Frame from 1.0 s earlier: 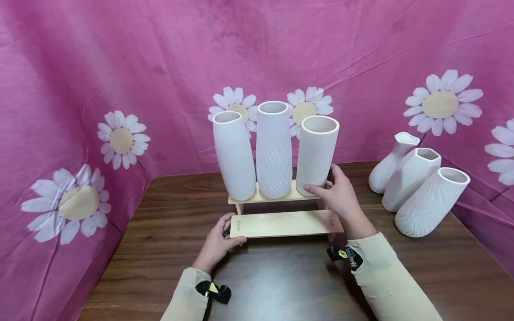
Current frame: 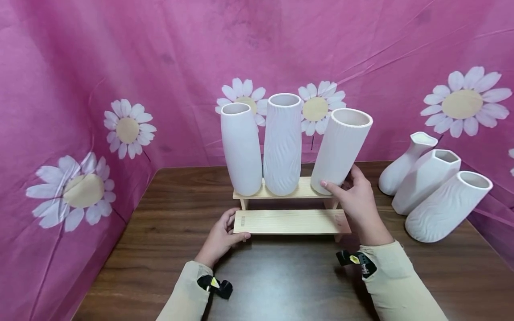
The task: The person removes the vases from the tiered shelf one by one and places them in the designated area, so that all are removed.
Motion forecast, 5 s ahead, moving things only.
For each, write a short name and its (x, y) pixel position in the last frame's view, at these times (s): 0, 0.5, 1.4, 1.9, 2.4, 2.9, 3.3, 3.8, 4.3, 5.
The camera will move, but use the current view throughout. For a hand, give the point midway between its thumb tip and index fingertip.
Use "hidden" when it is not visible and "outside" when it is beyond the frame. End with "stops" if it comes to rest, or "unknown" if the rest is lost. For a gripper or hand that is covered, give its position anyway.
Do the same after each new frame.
white ribbed cylindrical vase: (340, 153) (367, 145) (376, 155) (376, 161) (375, 165) stops
right hand: (338, 171) (359, 163) (373, 170) (373, 176) (374, 180) (375, 181) (376, 181) (377, 179) (385, 171) (399, 158)

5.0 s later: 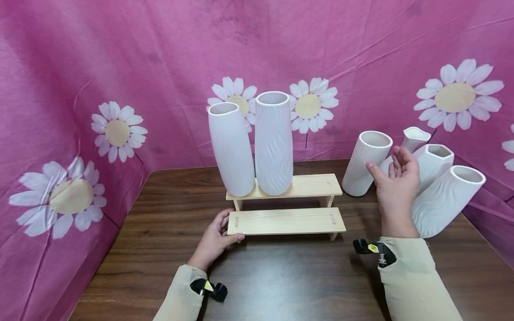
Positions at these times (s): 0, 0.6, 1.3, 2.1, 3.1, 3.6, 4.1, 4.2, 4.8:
tall white wavy-textured vase: (274, 144) (274, 144) (274, 144) (273, 145) (292, 142) (318, 144) (346, 146) (351, 148) (387, 156)
right hand: (392, 154) (365, 157) (323, 171) (284, 170) (298, 169) (321, 171) (347, 175) (352, 176) (376, 183)

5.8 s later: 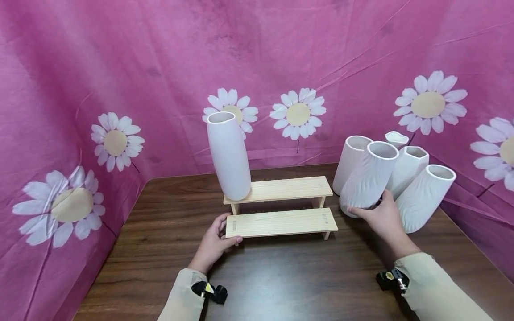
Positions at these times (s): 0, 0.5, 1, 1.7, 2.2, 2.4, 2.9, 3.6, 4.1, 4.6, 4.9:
right hand: (369, 199) (369, 198) (366, 195) (365, 196) (375, 202) (381, 202) (385, 199) (343, 197) (316, 194) (288, 192) (269, 191)

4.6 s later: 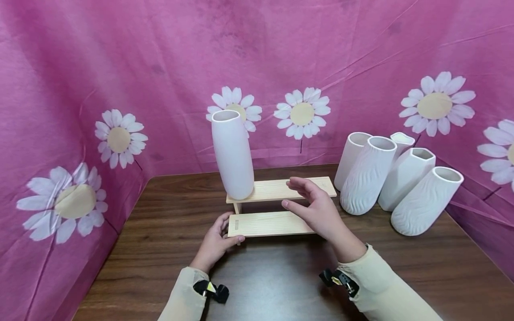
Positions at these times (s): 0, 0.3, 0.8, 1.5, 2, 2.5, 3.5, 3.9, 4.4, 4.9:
tall smooth white vase: (233, 155) (233, 155) (233, 155) (233, 155) (240, 161) (253, 168) (302, 180) (321, 183) (347, 184) (366, 187)
right hand: (291, 193) (273, 190) (254, 180) (242, 172) (248, 178) (259, 189) (302, 203) (321, 203) (345, 205) (361, 207)

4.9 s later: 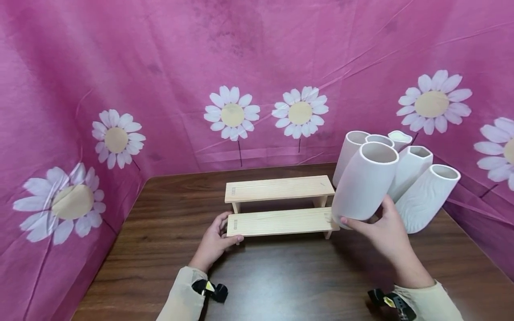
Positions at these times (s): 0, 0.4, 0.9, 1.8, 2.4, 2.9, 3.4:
tall smooth white vase: (364, 185) (371, 193) (380, 195) (388, 201) stops
right hand: (359, 205) (366, 209) (379, 210) (388, 217) (385, 217) (385, 220) (383, 221)

